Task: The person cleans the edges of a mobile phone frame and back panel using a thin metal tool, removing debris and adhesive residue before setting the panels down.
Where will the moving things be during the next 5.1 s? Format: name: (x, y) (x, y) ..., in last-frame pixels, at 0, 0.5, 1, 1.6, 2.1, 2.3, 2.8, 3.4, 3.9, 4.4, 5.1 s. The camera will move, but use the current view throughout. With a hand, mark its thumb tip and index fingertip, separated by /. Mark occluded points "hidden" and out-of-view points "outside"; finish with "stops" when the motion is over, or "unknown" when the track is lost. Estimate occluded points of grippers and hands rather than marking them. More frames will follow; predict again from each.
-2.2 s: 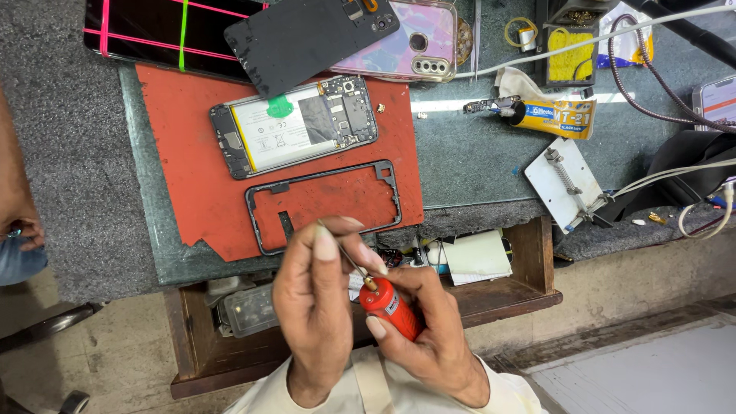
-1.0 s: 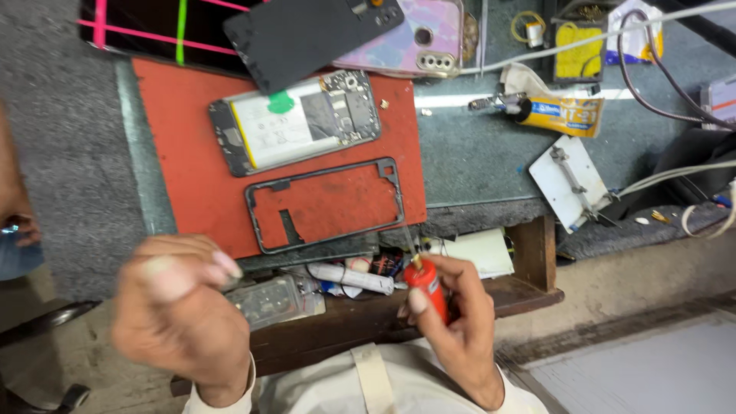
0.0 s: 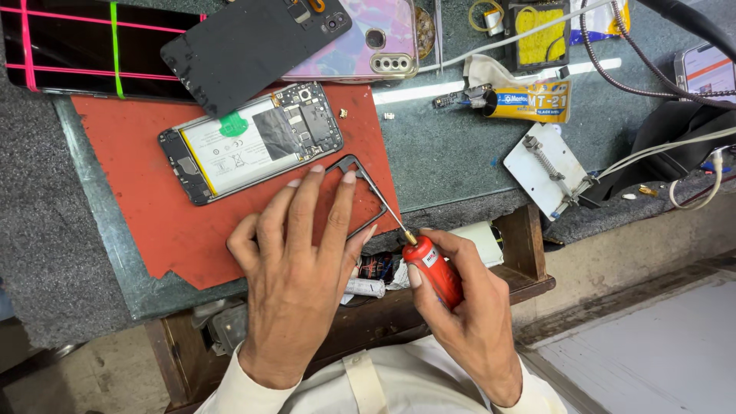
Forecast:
red rotary tool with thin metal rod: (428, 262) (429, 256) (426, 259) (429, 265) (428, 264) (428, 262) (426, 259) (425, 259) (435, 270) (443, 285) (451, 273)
left hand: (369, 233)/(344, 177) (357, 235)/(384, 182) (364, 235)/(392, 187) (361, 240)/(397, 193) (360, 240)/(397, 195) (360, 240)/(396, 195) (361, 241)/(397, 199) (360, 241)/(396, 202) (359, 243)/(403, 198) (351, 246)/(396, 194) (294, 277)/(343, 215)
right hand: (412, 272)/(428, 233) (413, 263)/(430, 229) (411, 267)/(429, 236) (413, 272)/(431, 241) (412, 270)/(429, 239) (412, 269)/(429, 238) (409, 266)/(426, 235) (408, 266)/(424, 234) (420, 276)/(437, 243) (430, 294)/(445, 260) (440, 283)/(456, 244)

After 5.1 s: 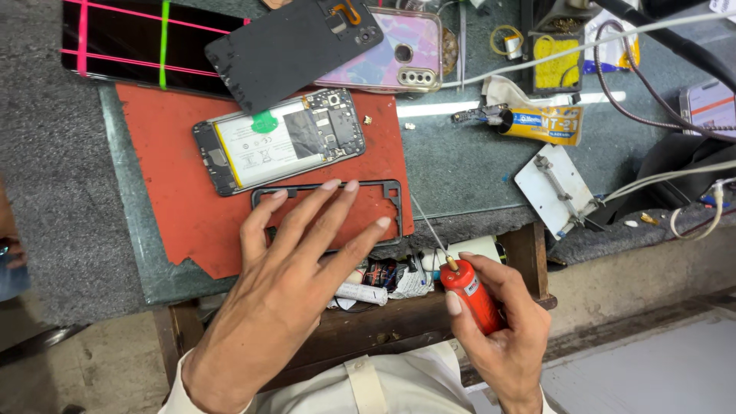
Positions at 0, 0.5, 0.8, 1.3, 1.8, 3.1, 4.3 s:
red rotary tool with thin metal rod: (466, 285) (401, 264) (368, 255) (360, 251) (376, 254) (383, 253) (359, 252)
left hand: (318, 272)/(375, 216) (288, 258)/(252, 224) (296, 260)/(264, 225) (300, 259)/(269, 229) (301, 259)/(271, 228) unknown
right hand: (454, 294)/(473, 257) (394, 276)/(397, 229) (360, 270)/(358, 219) (351, 267)/(351, 214) (367, 268)/(369, 216) (375, 268)/(377, 219) (350, 269)/(351, 217)

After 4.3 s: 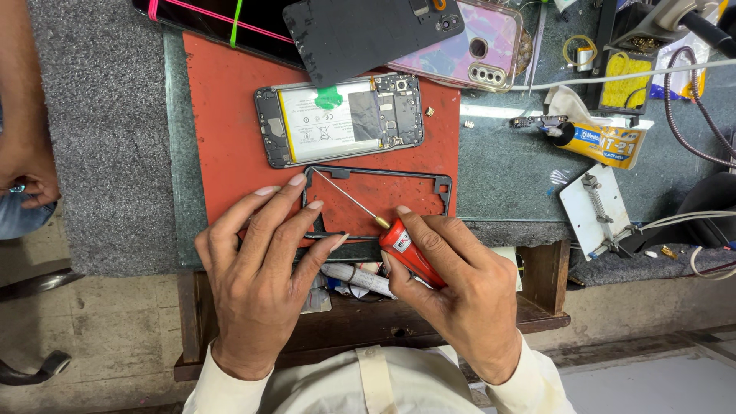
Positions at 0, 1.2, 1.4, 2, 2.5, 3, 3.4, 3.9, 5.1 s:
red rotary tool with thin metal rod: (404, 245) (400, 249) (401, 250) (404, 254) (406, 257) (408, 254) (406, 270) (368, 322) (333, 344)
left hand: (340, 242)/(314, 209) (329, 240)/(272, 193) (328, 240)/(273, 192) (329, 239)/(272, 192) (329, 238)/(273, 192) (329, 239)/(272, 191) (314, 250)/(285, 224) (303, 284)/(303, 283) (275, 309)/(282, 292)
right hand: (391, 261)/(402, 208) (388, 266)/(396, 211) (389, 267)/(395, 212) (394, 270)/(398, 218) (396, 272)/(397, 223) (398, 269)/(402, 220) (394, 287)/(402, 234) (356, 348)/(370, 290) (321, 372)/(343, 313)

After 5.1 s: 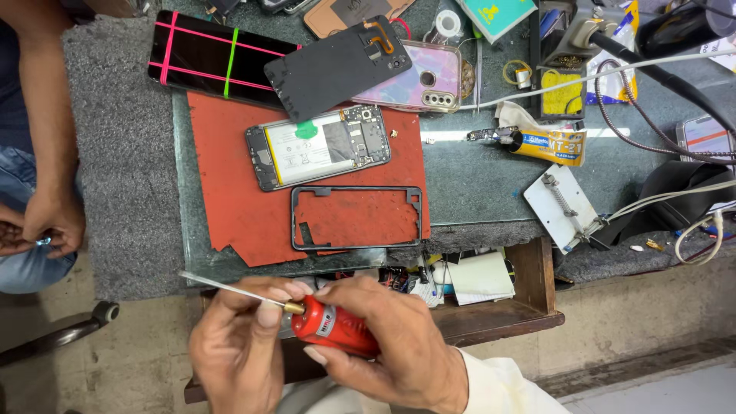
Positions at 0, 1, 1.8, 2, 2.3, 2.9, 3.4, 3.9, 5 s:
red rotary tool with thin metal rod: (324, 322) (377, 342) (385, 288) (403, 271) (440, 259) (452, 278) (433, 266) (430, 260) (430, 261)
black hollow phone frame: (357, 217) (357, 217) (357, 217) (355, 218) (333, 223) (323, 222) (324, 226) stops
left hand: (274, 303)/(280, 290) (179, 279)/(186, 274) (316, 255)/(272, 200) (318, 243)/(277, 194) (295, 227)/(284, 180) (371, 214)/(391, 193) (378, 245)/(371, 190) (364, 238)/(395, 190) (359, 241)/(403, 201)
right hand: (316, 351)/(330, 291) (374, 363)/(364, 313) (382, 299)/(383, 259) (390, 287)/(402, 243) (422, 270)/(440, 231) (444, 282)/(455, 248) (422, 269)/(438, 243) (419, 261)/(435, 238) (419, 262)/(434, 242)

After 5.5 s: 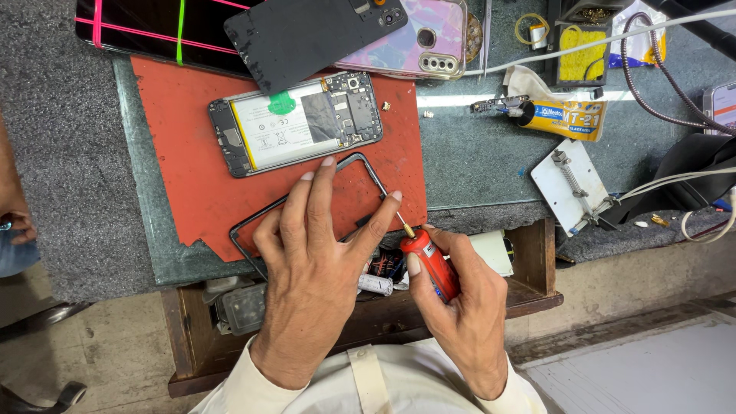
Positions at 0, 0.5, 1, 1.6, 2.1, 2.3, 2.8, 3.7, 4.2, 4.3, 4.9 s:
red rotary tool with thin metal rod: (424, 255) (428, 256) (428, 257) (431, 261) (435, 266) (437, 269) (443, 274) (435, 266) (424, 256) stops
right hand: (412, 257)/(427, 235) (415, 258)/(428, 235) (415, 260)/(430, 236) (419, 264)/(432, 239) (423, 270)/(438, 242) (425, 272)/(439, 245) (430, 280)/(445, 250) (422, 271)/(436, 244) (411, 259)/(429, 232) (409, 257)/(428, 229) (407, 254)/(425, 227)

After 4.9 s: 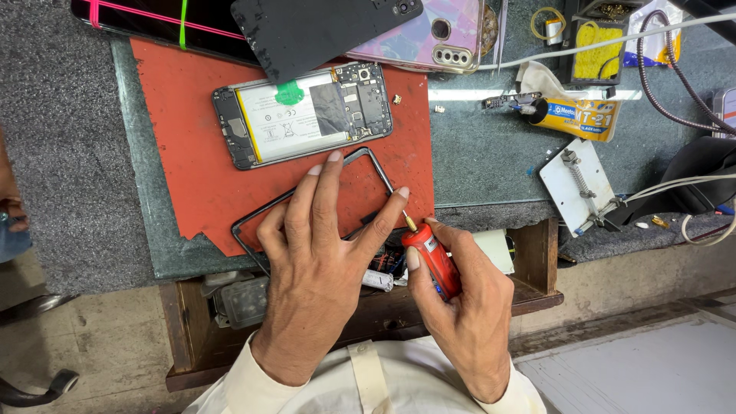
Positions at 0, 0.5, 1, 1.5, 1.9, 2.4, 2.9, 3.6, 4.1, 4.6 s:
red rotary tool with thin metal rod: (427, 250) (427, 246) (436, 239) (441, 246) (416, 237) (415, 233) (422, 235) (433, 238) (443, 239) (445, 243)
black hollow phone frame: (314, 209) (314, 209) (313, 208) (281, 211) (280, 209) stops
left hand: (355, 229)/(401, 189) (354, 229)/(401, 189) (349, 231)/(394, 181) (291, 265)/(325, 200) (339, 249)/(318, 190) (355, 243)/(344, 186) (362, 238)/(353, 184) (362, 241)/(361, 189) (364, 243)/(364, 189) (362, 243)/(354, 187)
right hand: (413, 252)/(431, 225) (413, 250)/(430, 223) (423, 246)/(439, 217) (429, 257)/(441, 218) (408, 250)/(405, 199) (409, 247)/(403, 196) (414, 246)/(410, 196) (422, 249)/(422, 200) (434, 251)/(436, 200) (435, 251)/(440, 202)

